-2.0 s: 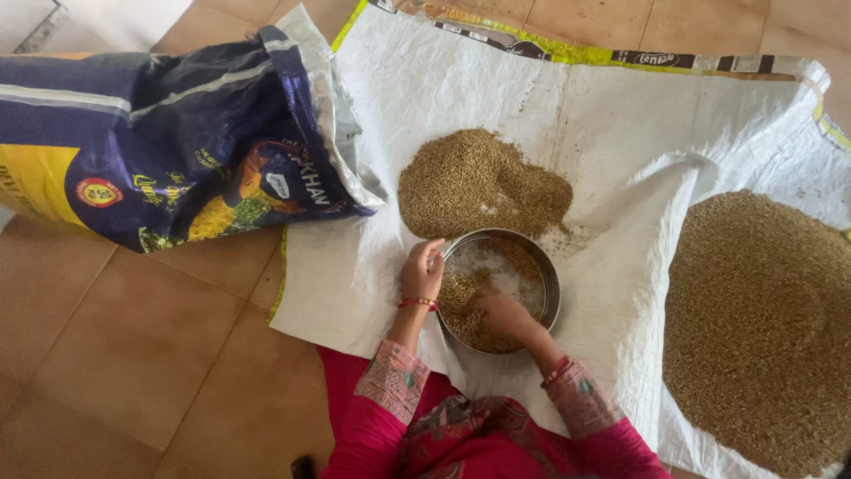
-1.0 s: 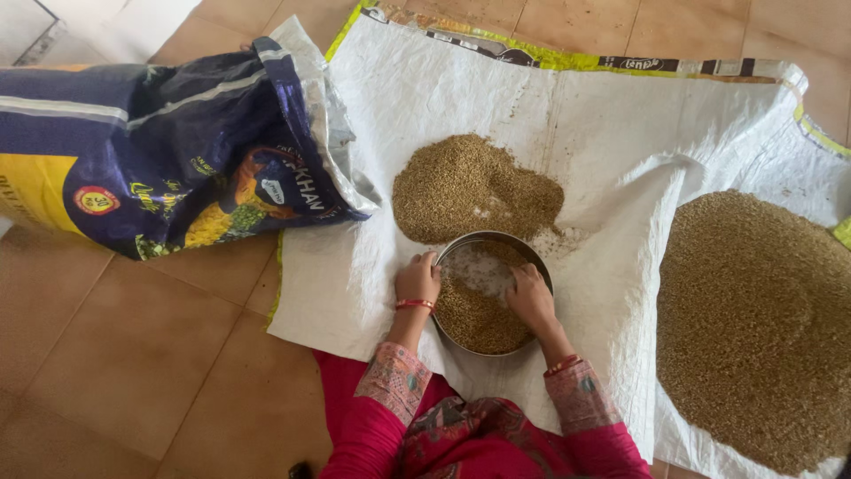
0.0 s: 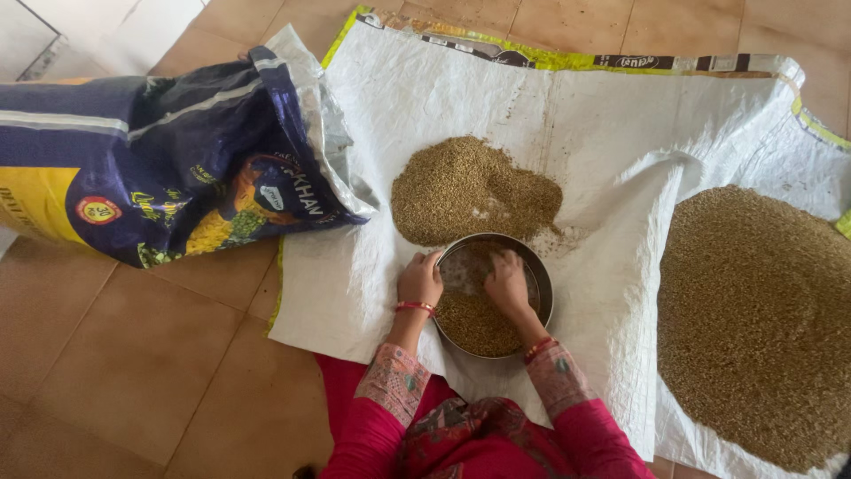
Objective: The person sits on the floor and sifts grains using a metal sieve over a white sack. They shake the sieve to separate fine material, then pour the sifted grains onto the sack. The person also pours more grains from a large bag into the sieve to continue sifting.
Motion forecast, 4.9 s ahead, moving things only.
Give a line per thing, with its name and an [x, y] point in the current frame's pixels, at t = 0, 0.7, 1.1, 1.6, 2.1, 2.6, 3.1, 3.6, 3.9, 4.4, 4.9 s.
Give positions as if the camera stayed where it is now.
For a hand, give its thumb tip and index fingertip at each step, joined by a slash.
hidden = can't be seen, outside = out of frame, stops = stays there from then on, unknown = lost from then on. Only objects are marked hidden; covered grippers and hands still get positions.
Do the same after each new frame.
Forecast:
round metal sieve: [491, 297] [492, 297] [493, 296] [490, 295] [491, 295] [490, 297] [491, 296] [492, 298] [480, 294] [480, 283] [510, 275]
left hand: [435, 268]/[440, 252] [436, 267]/[442, 250] [436, 267]/[440, 252] [435, 267]/[439, 253] [434, 268]/[439, 252] [433, 269]/[438, 253] [434, 270]/[439, 254] [439, 275]/[428, 276] [431, 262]/[424, 262] [423, 260]/[421, 262] [421, 258]/[432, 246]
right hand: [494, 276]/[496, 253] [459, 290]/[441, 271] [475, 277]/[477, 254] [512, 285]/[514, 275] [441, 317]/[440, 305] [504, 278]/[511, 267] [471, 278]/[471, 261] [544, 298]/[557, 281] [530, 303]/[540, 270] [563, 296]/[544, 273] [607, 272]/[567, 252]

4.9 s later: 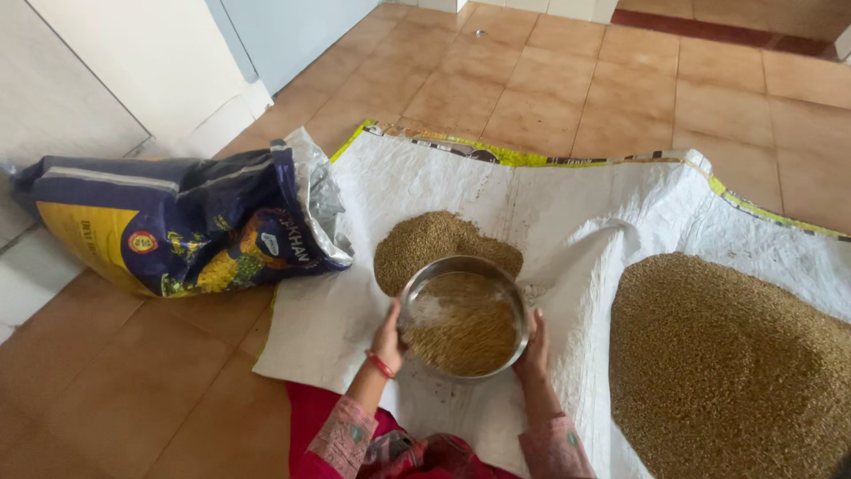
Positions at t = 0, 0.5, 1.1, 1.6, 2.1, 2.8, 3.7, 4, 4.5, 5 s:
round metal sieve: [463, 317] [458, 309] [475, 315] [445, 306] [455, 310] [443, 306] [480, 316] [456, 309] [481, 313] [457, 300]
right hand: [542, 310]/[513, 297] [530, 309]/[503, 300] [559, 316]/[530, 301] [540, 308]/[505, 296] [549, 310]/[510, 297] [539, 312]/[504, 299] [562, 310]/[530, 300] [547, 309]/[511, 300] [564, 306]/[531, 291] [551, 307]/[515, 295]

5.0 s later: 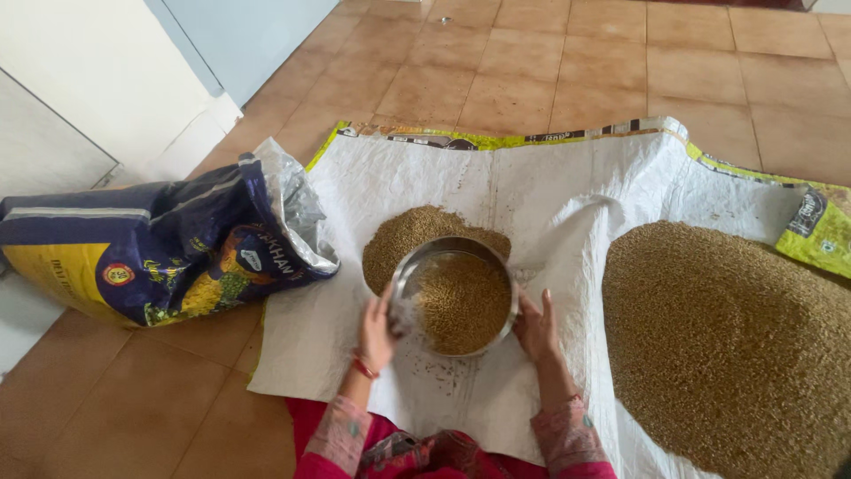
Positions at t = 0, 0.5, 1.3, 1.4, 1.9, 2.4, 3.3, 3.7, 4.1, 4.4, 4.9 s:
round metal sieve: [453, 297] [438, 297] [441, 300] [454, 303] [487, 310] [471, 304] [444, 313] [448, 310] [437, 309] [462, 325] [444, 324]
left hand: [372, 297]/[391, 285] [366, 297]/[386, 280] [368, 297]/[391, 279] [376, 304]/[389, 290] [396, 311]/[416, 295] [383, 308]/[403, 292] [375, 304]/[397, 290] [378, 301]/[398, 285] [366, 297]/[386, 283] [390, 320]/[406, 314] [382, 322]/[384, 317]
right hand: [547, 293]/[511, 285] [556, 300]/[510, 294] [558, 297]/[507, 293] [564, 297]/[516, 290] [575, 297]/[537, 284] [562, 298]/[520, 289] [564, 301]/[511, 299] [563, 302]/[511, 298] [564, 304]/[510, 297] [515, 307]/[510, 305] [509, 314]/[505, 308]

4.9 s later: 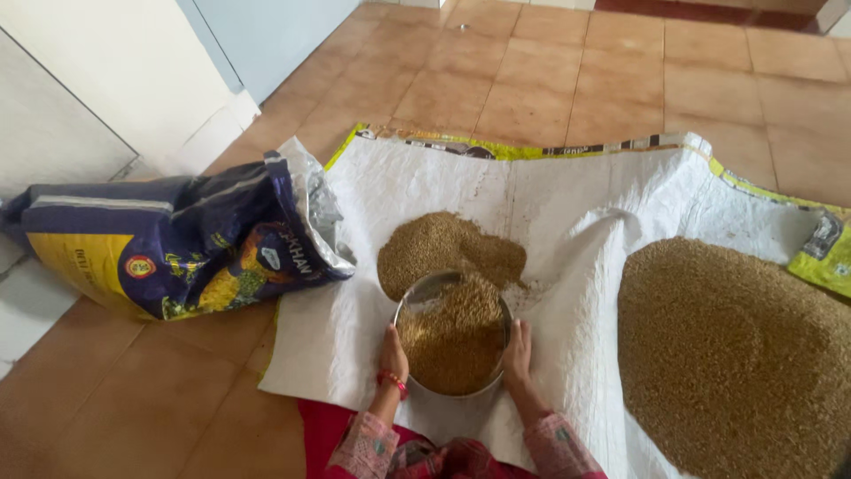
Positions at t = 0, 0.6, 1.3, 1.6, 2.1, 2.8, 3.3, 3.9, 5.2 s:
round metal sieve: [453, 333] [457, 341] [455, 348] [457, 341] [455, 343] [456, 342] [459, 371] [458, 320] [455, 331]
left hand: [392, 330]/[392, 325] [396, 334]/[400, 333] [396, 332]/[398, 327] [395, 337]/[397, 322] [390, 338]/[397, 318] [399, 329]/[398, 326] [421, 328]/[419, 311] [424, 338]/[406, 317] [396, 324]/[402, 330]
right hand: [520, 325]/[515, 319] [520, 329]/[512, 332] [518, 329]/[510, 329] [523, 330]/[513, 328] [524, 331]/[514, 327] [517, 325]/[512, 326] [499, 324]/[496, 325] [495, 343]/[499, 327] [520, 323]/[514, 323]

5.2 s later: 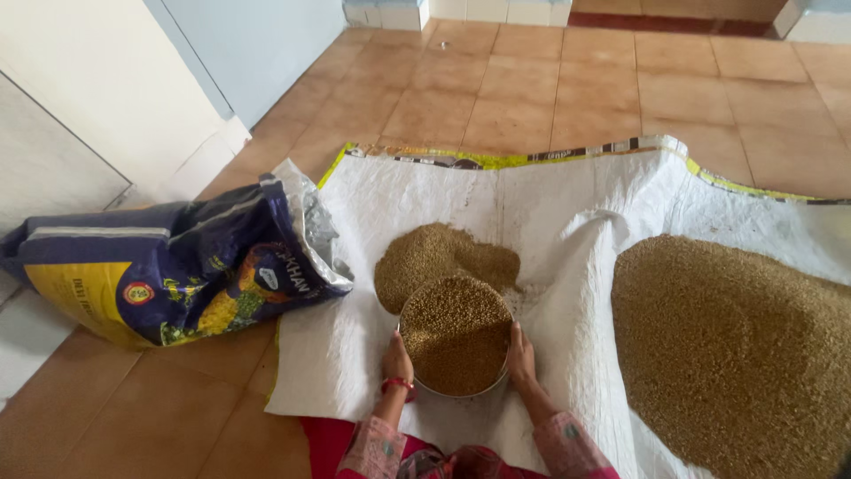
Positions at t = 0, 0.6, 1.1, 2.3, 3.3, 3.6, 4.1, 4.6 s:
round metal sieve: [455, 338] [457, 347] [456, 342] [458, 345] [457, 335] [476, 328] [443, 326] [438, 324]
left hand: [396, 334]/[402, 340] [400, 341]/[403, 344] [400, 337]/[403, 344] [401, 338]/[399, 335] [385, 334]/[390, 330] [389, 341]/[409, 327] [370, 338]/[384, 327] [360, 340]/[380, 327]
right hand: [518, 326]/[511, 326] [516, 332]/[510, 339] [517, 332]/[512, 333] [518, 335]/[507, 340] [536, 325]/[502, 321] [551, 320]/[521, 312] [531, 320]/[495, 316] [535, 321]/[495, 316]

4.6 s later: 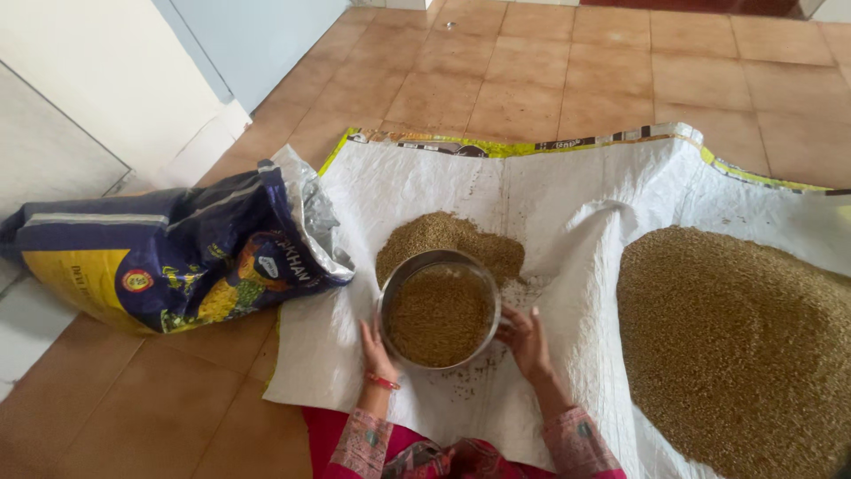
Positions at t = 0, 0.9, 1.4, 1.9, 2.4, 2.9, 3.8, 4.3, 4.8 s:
round metal sieve: [439, 310] [485, 311] [438, 316] [463, 336] [469, 359] [472, 366] stops
left hand: [360, 327]/[380, 313] [391, 323]/[416, 310] [372, 325]/[384, 308] [393, 323]/[407, 305] [420, 329]/[421, 308] [425, 337]/[430, 314] stops
right hand: [538, 308]/[497, 303] [556, 303]/[522, 304] [531, 312]/[496, 310] [516, 337]/[509, 312] [515, 341]/[508, 321] [514, 335]/[512, 324] [474, 344]/[475, 338] [473, 347]/[475, 341] [483, 338]/[486, 332]

